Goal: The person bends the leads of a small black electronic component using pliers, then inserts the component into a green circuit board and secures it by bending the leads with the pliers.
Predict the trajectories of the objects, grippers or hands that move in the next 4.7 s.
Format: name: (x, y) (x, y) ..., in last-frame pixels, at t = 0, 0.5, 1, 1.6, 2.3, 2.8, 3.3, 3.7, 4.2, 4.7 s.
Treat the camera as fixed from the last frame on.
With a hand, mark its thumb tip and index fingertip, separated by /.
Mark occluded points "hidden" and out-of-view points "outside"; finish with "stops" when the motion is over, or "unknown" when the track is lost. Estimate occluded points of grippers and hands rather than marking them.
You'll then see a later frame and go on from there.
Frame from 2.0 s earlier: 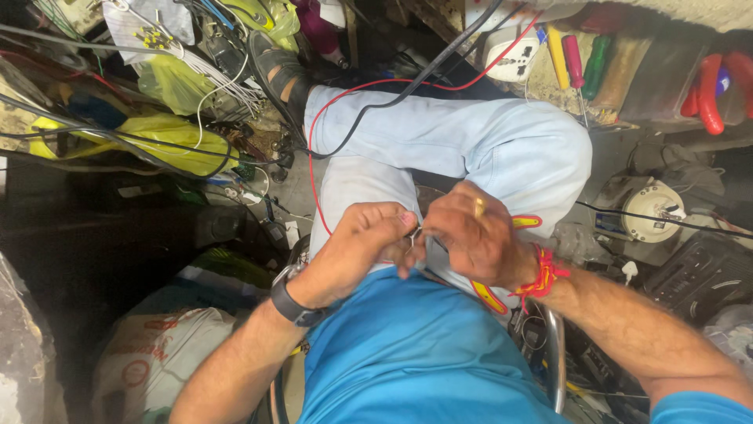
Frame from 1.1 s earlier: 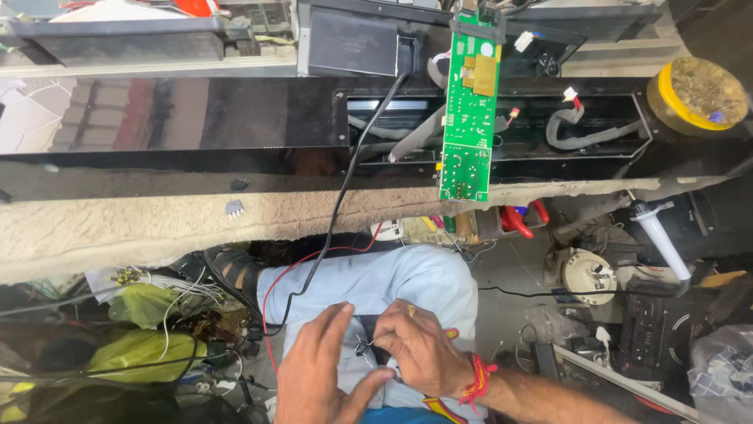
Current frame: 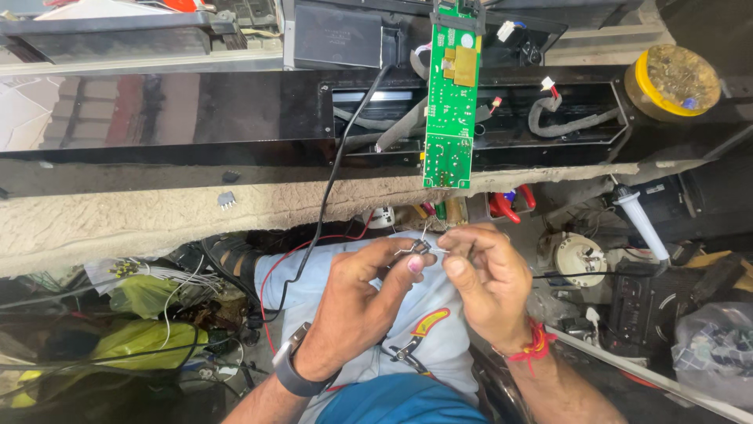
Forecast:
small black component with wire leads: (420, 247) (442, 237) (454, 235) (463, 237) (463, 247) (475, 232) (482, 197) (485, 201) (481, 202) (467, 175)
left hand: (421, 262)/(424, 249) (435, 253)/(444, 236) (440, 259)/(440, 228) (446, 274)/(440, 233) (455, 270)/(452, 260) (461, 257)/(454, 242) (466, 224)/(475, 217) (481, 237)/(480, 222) (468, 218)/(463, 198) (465, 192)/(459, 188)
right hand: (449, 259)/(454, 235) (460, 247)/(461, 232) (470, 246)/(473, 231) (484, 244)/(482, 230) (484, 243)/(479, 230) (492, 231)/(493, 211) (502, 213)/(517, 170) (505, 203)/(509, 187) (499, 198)/(505, 176) (502, 192)/(513, 176)

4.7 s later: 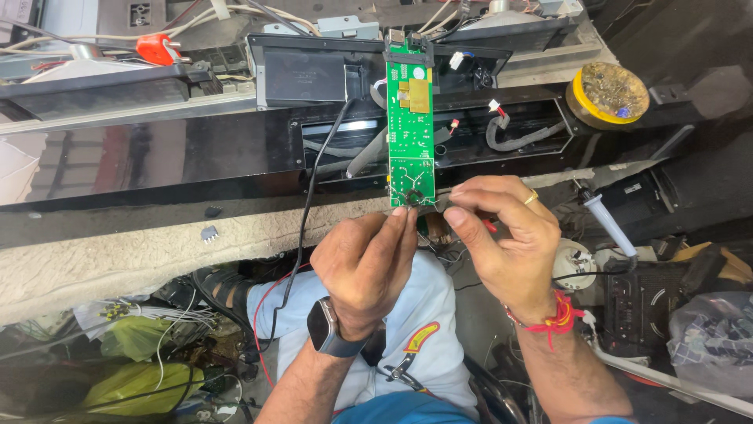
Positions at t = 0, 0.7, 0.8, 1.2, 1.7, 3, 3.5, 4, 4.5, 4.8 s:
small black component with wire leads: (414, 198) (419, 196) (419, 196) (418, 194) (431, 199) (428, 194) (427, 233) (414, 281) (416, 288) (403, 304)
left hand: (414, 213)/(404, 211) (423, 213)/(411, 216) (423, 213)/(410, 217) (425, 216)/(408, 216) (431, 224)/(411, 216) (435, 232)/(409, 216) (424, 248)/(413, 233) (406, 290)/(402, 275) (413, 297)/(410, 287) (403, 308)/(399, 304)
right hand: (450, 211)/(457, 196) (432, 200)/(436, 187) (432, 199)/(436, 185) (432, 198)/(437, 186) (443, 199)/(451, 191) (439, 195)/(448, 186) (441, 242)/(444, 226) (430, 280)/(426, 258) (431, 286)/(423, 282) (418, 302)/(413, 306)

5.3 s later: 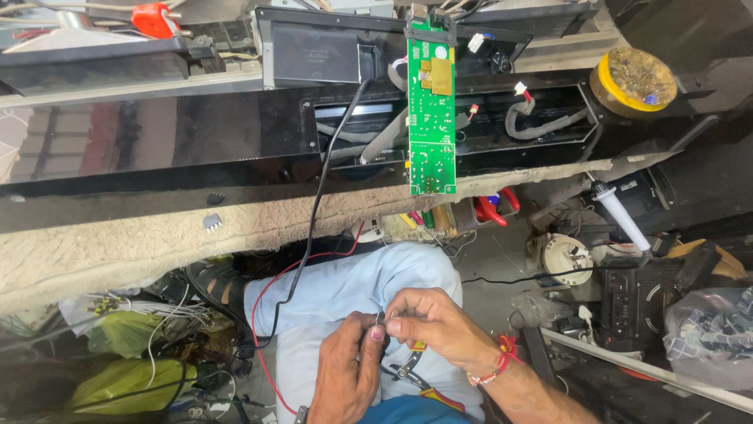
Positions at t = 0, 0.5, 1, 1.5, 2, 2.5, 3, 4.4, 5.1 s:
small black component with wire leads: (381, 318) (393, 321) (371, 337) (368, 321) (381, 313) (397, 336) (406, 351) (401, 361) (412, 358)
red-handled long-nose pliers: (495, 206) (495, 206) (495, 206) (492, 265) (489, 319) (447, 323) (448, 335) (436, 350) (440, 348)
left hand: (377, 326)/(379, 328) (383, 324)/(396, 327) (375, 343)/(382, 334) (372, 325)/(379, 317) (373, 312)/(387, 308) (384, 331)/(399, 344) (397, 344)/(406, 359) (355, 364)/(358, 321) (399, 355)/(416, 375)
right hand: (391, 325)/(390, 329) (409, 323)/(406, 308) (421, 301)/(423, 280) (483, 197)/(505, 189) (477, 347)/(479, 313) (456, 331)/(438, 299) (443, 329)/(436, 305) (434, 354)/(435, 343) (422, 345)/(433, 334)

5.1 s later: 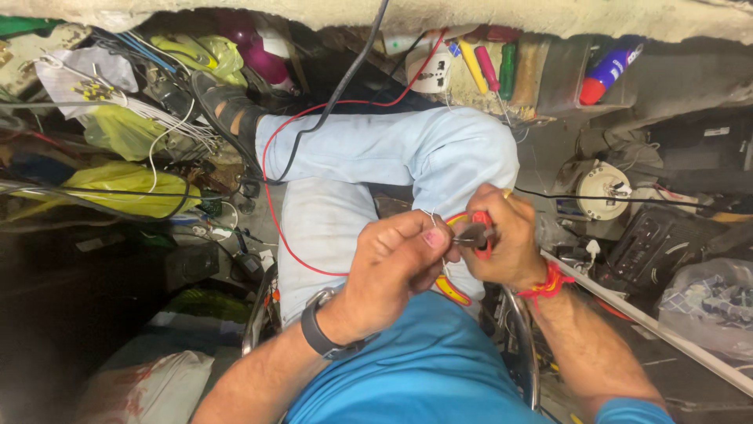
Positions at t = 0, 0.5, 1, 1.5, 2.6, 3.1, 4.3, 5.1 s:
small black component with wire leads: (446, 237) (428, 220) (408, 201) (424, 209) (428, 215) (440, 226) (410, 239) (402, 244)
red-handled long-nose pliers: (478, 236) (447, 257) (481, 226) (494, 192) (479, 219) (481, 229) (458, 237) (427, 260)
left hand: (440, 230)/(451, 255) (422, 247)/(426, 230) (414, 213)/(425, 191) (426, 224)/(433, 182) (414, 215)/(417, 205) (427, 230)/(440, 200) (385, 192)/(416, 240) (392, 241)/(386, 217)
right hand: (454, 228)/(474, 220) (425, 273)/(426, 260) (443, 254)/(445, 225) (441, 205)/(450, 190) (472, 230)/(471, 198) (453, 222)/(474, 215) (459, 241)/(458, 232) (419, 277)/(428, 271)

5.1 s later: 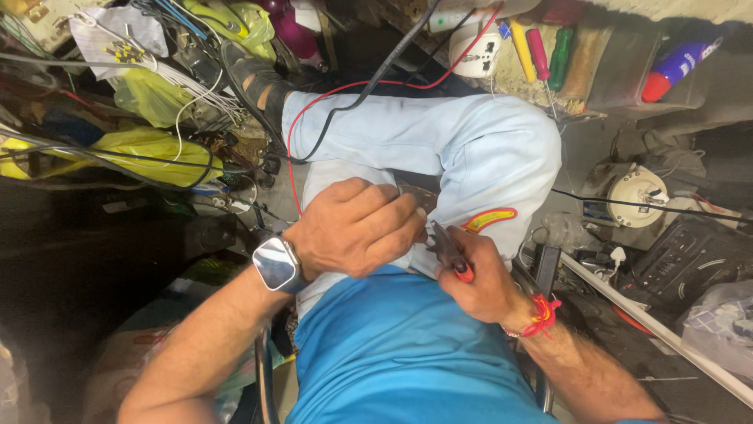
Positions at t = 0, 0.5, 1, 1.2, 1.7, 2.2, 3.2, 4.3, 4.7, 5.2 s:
small black component with wire leads: (429, 235) (424, 238) (430, 239) (430, 235) (430, 234) (438, 213) (427, 192) (417, 193) (415, 198) (417, 206)
red-handled long-nose pliers: (451, 253) (474, 242) (471, 249) (469, 247) (466, 249) (468, 241) (491, 226) (481, 207) (479, 227) (472, 233)
left hand: (422, 232)/(419, 206) (403, 223)/(418, 250) (424, 247)/(434, 244) (420, 241)/(437, 234) (432, 238)/(429, 236) (426, 231)/(426, 176) (431, 204)/(435, 175) (414, 203)/(425, 189) (417, 206)/(428, 193) (421, 217)/(426, 200)
right hand: (441, 270)/(451, 265) (472, 244)/(468, 229) (469, 255)/(468, 241) (464, 252)/(468, 241) (462, 253)/(468, 244) (448, 251)/(457, 247) (461, 253)/(459, 229) (455, 250)/(454, 210) (467, 238)/(468, 213) (460, 245)/(462, 214)

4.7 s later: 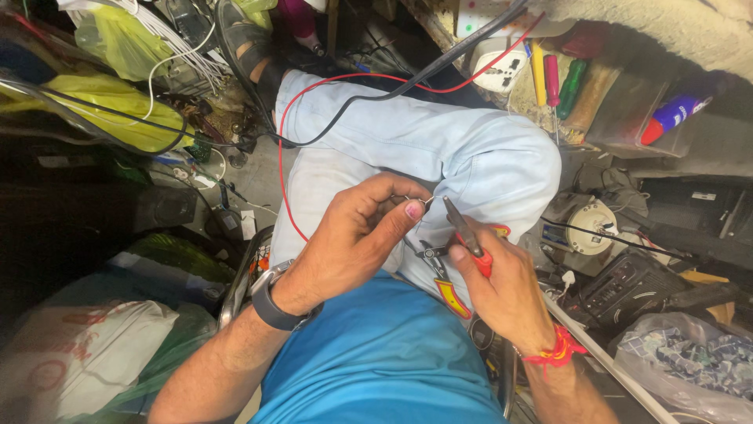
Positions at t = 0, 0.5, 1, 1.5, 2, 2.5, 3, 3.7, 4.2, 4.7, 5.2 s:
small black component with wire leads: (418, 203) (419, 211) (419, 216) (419, 211) (419, 206) (420, 206) (413, 216) (419, 237) (405, 228) (419, 234) (415, 214)
red-handled long-nose pliers: (468, 239) (461, 244) (455, 246) (454, 245) (450, 238) (451, 236) (448, 239) (436, 258) (441, 245) (441, 253) (443, 238)
left hand: (421, 210)/(430, 198) (423, 222)/(428, 206) (422, 229)/(429, 213) (412, 257)/(429, 195) (404, 210)/(414, 180) (425, 223)/(425, 192) (400, 214)/(417, 199) (428, 241)/(418, 223) (382, 180)/(416, 239) (421, 228)/(412, 236) (413, 237)/(413, 204)
right hand: (455, 248)/(458, 224) (448, 254)/(453, 224) (435, 263)/(449, 246) (417, 257)/(442, 253) (415, 248)/(442, 252) (415, 249)/(444, 252) (421, 248)/(447, 252) (408, 274)/(415, 262) (428, 251)/(445, 252) (424, 258)/(435, 257) (412, 255)/(436, 255)

